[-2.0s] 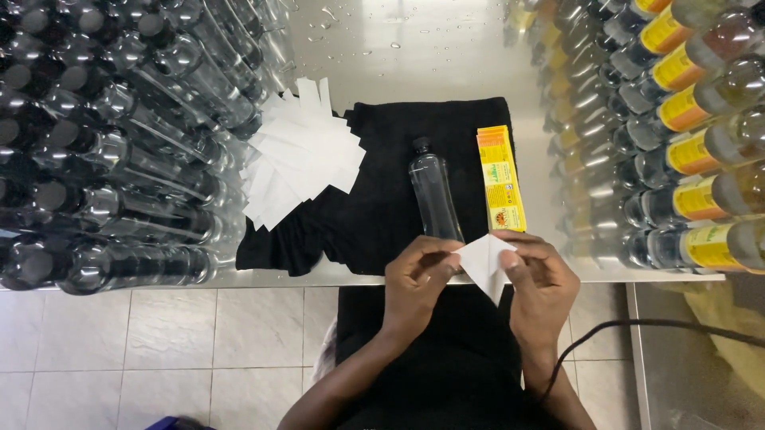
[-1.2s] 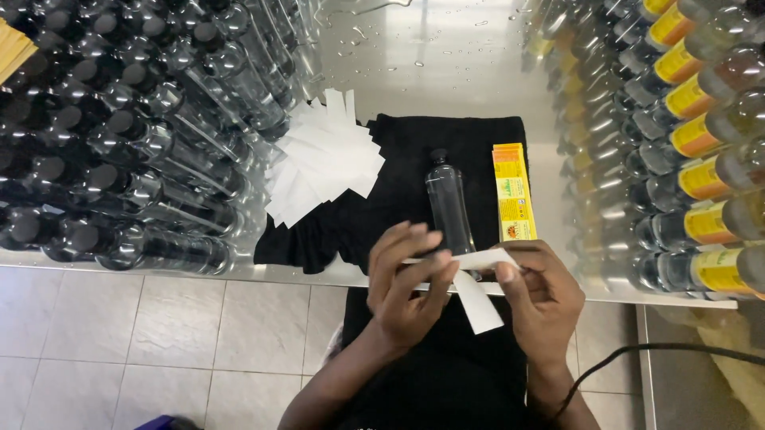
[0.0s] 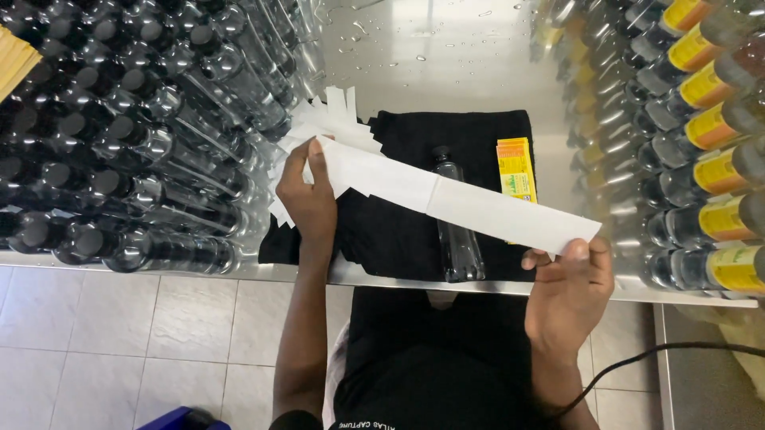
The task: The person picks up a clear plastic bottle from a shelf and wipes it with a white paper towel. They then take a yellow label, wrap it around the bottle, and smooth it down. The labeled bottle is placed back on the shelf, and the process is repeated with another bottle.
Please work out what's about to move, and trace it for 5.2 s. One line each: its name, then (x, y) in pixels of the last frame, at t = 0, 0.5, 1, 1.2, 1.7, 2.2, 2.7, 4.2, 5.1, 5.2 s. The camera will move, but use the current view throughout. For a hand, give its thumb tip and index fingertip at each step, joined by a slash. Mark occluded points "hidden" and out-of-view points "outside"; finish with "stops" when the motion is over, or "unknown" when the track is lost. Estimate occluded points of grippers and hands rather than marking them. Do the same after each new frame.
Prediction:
yellow label: (514, 219) (522, 236) (430, 249) (412, 253) (417, 228) (459, 240) (465, 256) (464, 209) stops
white backing paper strip: (373, 176) (350, 179) stops
left hand: (312, 146)/(324, 140) (458, 255)/(460, 229) (453, 283)/(421, 252) (420, 280)/(403, 260) (407, 235)/(379, 225) (445, 257)/(421, 191) (453, 272)/(444, 221) (439, 210)/(425, 192) stops
right hand: (579, 243)/(574, 235) (554, 249)/(544, 235) (425, 311)/(429, 246) (390, 322)/(410, 248) (483, 248)/(455, 228) (477, 253)/(487, 222) (471, 271)/(471, 252) (474, 195)/(488, 198) stops

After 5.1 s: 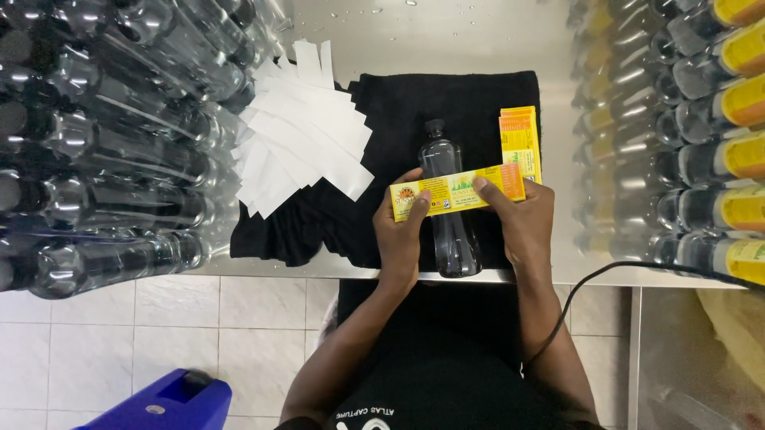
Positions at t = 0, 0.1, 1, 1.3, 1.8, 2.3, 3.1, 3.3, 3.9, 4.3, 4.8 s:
clear plastic bottle with black cap: (447, 201) (447, 201) (447, 201) (447, 201) (447, 201) (447, 201) (447, 201) (465, 212) (525, 221) (457, 234) (441, 239)
yellow label: (458, 192) (459, 192) (459, 192) (459, 192) (460, 191) (460, 192) (450, 192) (464, 208) (505, 240) (459, 254) (452, 262)
left hand: (430, 197)/(417, 173) (432, 196)/(418, 172) (431, 196)/(419, 173) (431, 196)/(419, 172) (433, 197)/(420, 172) (432, 198)/(420, 173) (432, 193)/(415, 164) (442, 206)/(426, 168) (473, 285)/(476, 228) (399, 217)/(441, 183) (386, 217)/(427, 185)
right hand: (474, 181)/(487, 178) (474, 180)/(487, 177) (475, 180)/(487, 180) (476, 180)/(487, 180) (477, 179)/(488, 179) (476, 177)/(488, 178) (472, 210)/(489, 187) (462, 245)/(469, 200) (456, 250)/(497, 217) (432, 261)/(486, 215) (428, 275)/(482, 234)

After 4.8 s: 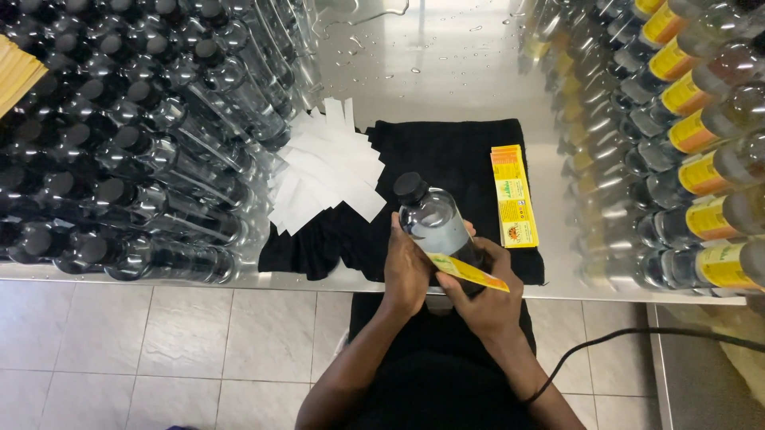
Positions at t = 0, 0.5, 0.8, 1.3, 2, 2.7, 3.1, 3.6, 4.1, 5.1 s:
clear plastic bottle with black cap: (440, 233) (443, 222) (462, 221) (455, 222) (441, 222) (450, 230) (445, 230) (441, 237) (432, 238) (437, 233)
yellow label: (452, 264) (463, 248) (477, 224) (473, 229) (461, 232) (456, 241) (447, 242) (443, 245) (439, 243) (438, 231)
left hand: (395, 223)/(428, 201) (410, 223)/(448, 205) (452, 228)/(454, 196) (448, 225)/(452, 192) (454, 229)/(448, 201) (468, 248)/(462, 209) (464, 244)/(454, 200) (443, 233)/(450, 213) (440, 224)/(433, 194) (475, 234)/(440, 206)
right hand: (432, 276)/(477, 241) (450, 267)/(481, 239) (500, 249)/(490, 213) (489, 266)/(488, 229) (443, 276)/(475, 248) (460, 285)/(481, 253) (453, 289)/(483, 252) (447, 292)/(480, 258) (443, 290)/(474, 258) (447, 286)/(476, 259)

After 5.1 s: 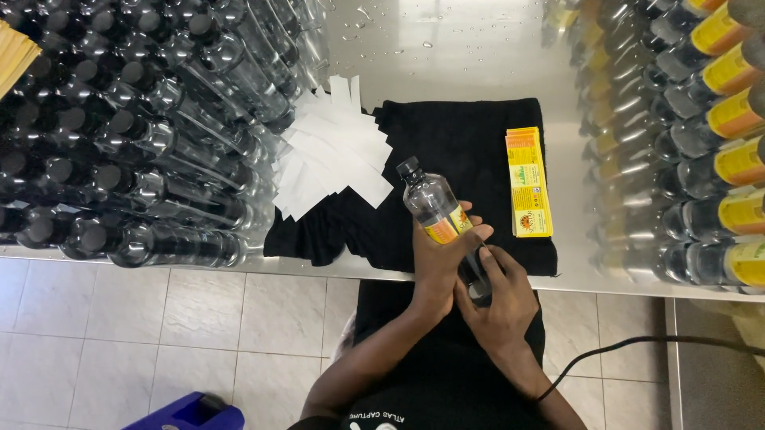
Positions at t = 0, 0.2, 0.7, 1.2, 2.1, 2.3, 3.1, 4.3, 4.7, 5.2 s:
clear plastic bottle with black cap: (445, 227) (450, 225) (602, 176) outside outside outside outside hidden hidden hidden
yellow label: (446, 226) (456, 232) (577, 179) outside outside outside outside hidden hidden hidden
clear plastic bottle with black cap: (244, 76) (244, 76) (244, 76) (244, 76) (244, 76) (244, 76) (241, 70) (443, 208) stops
yellow label: hidden hidden hidden hidden hidden hidden (517, 189) (517, 189) (492, 215) (497, 236)
white backing paper strip: hidden hidden hidden hidden hidden hidden hidden hidden (492, 215) (494, 235)
left hand: (486, 228)/(450, 196) (503, 251)/(460, 204) (546, 287)/(491, 177) (446, 255)/(402, 203) (376, 213)/(351, 178) (279, 105)/(224, 68) (265, 84)/(208, 66) (466, 194)/(424, 159) (443, 200)/(446, 189) (475, 239)/(475, 226)
right hand: (456, 277)/(486, 251) (462, 275)/(498, 249) (531, 198)/(565, 181) outside (585, 2)/outside (532, 40)/outside (514, 247)/(528, 215) (563, 229)/(561, 220) (545, 240)/(561, 227) (485, 251)/(504, 223)

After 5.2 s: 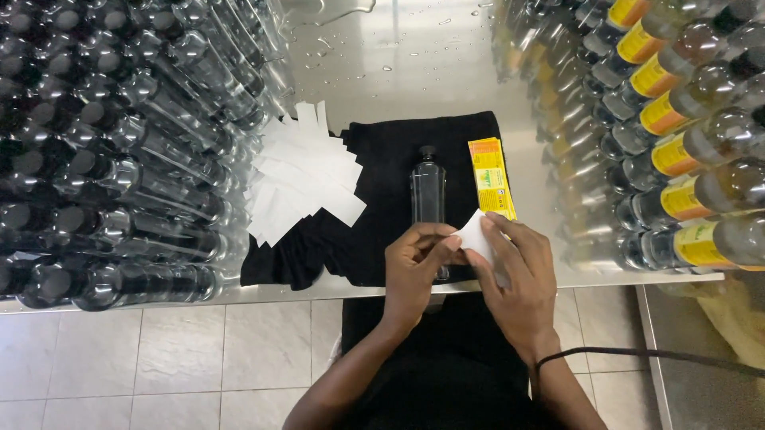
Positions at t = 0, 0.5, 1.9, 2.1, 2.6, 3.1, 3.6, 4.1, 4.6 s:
yellow label: (478, 236) (494, 254) (488, 223) (495, 236) (542, 193) (425, 225) (355, 220) (358, 205) (405, 203)
white backing paper strip: (476, 235) (492, 251) (494, 214) (502, 230) (299, 160) stops
left hand: (458, 241)/(457, 229) (473, 254)/(474, 250) (486, 287)/(464, 240) (456, 278)/(471, 250) (239, 152)/(247, 138) (396, 215)/(414, 201) (324, 217)/(314, 199) (324, 216)/(316, 206) (377, 210)/(372, 200)
right hand: (469, 251)/(484, 223) (497, 244)/(498, 238) (483, 266)/(483, 260) (474, 272)/(472, 264) (597, 216)/(589, 214) (446, 282)/(429, 279) (438, 239)/(461, 200) (432, 250)/(458, 203) (419, 247)/(448, 208)

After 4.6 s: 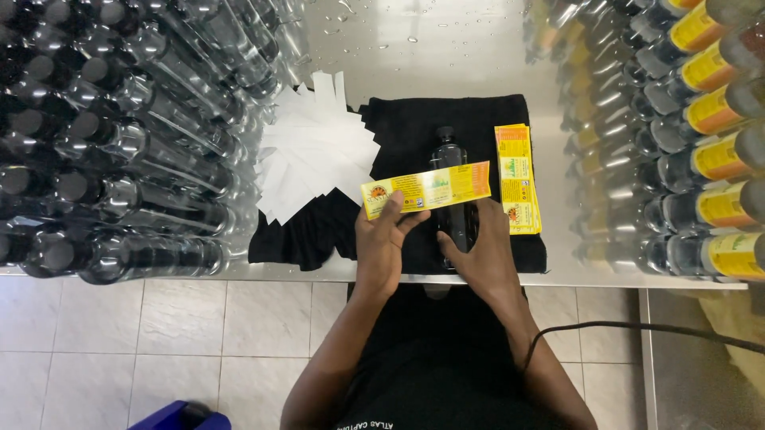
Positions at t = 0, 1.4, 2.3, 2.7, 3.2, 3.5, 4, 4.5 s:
yellow label: (427, 190) (467, 194) (465, 191) stops
left hand: (399, 197)/(392, 184) (438, 194)/(428, 180) (438, 187)/(428, 178) (438, 187)/(429, 182) stops
right hand: (437, 237)/(471, 198) (486, 183)/(492, 183) stops

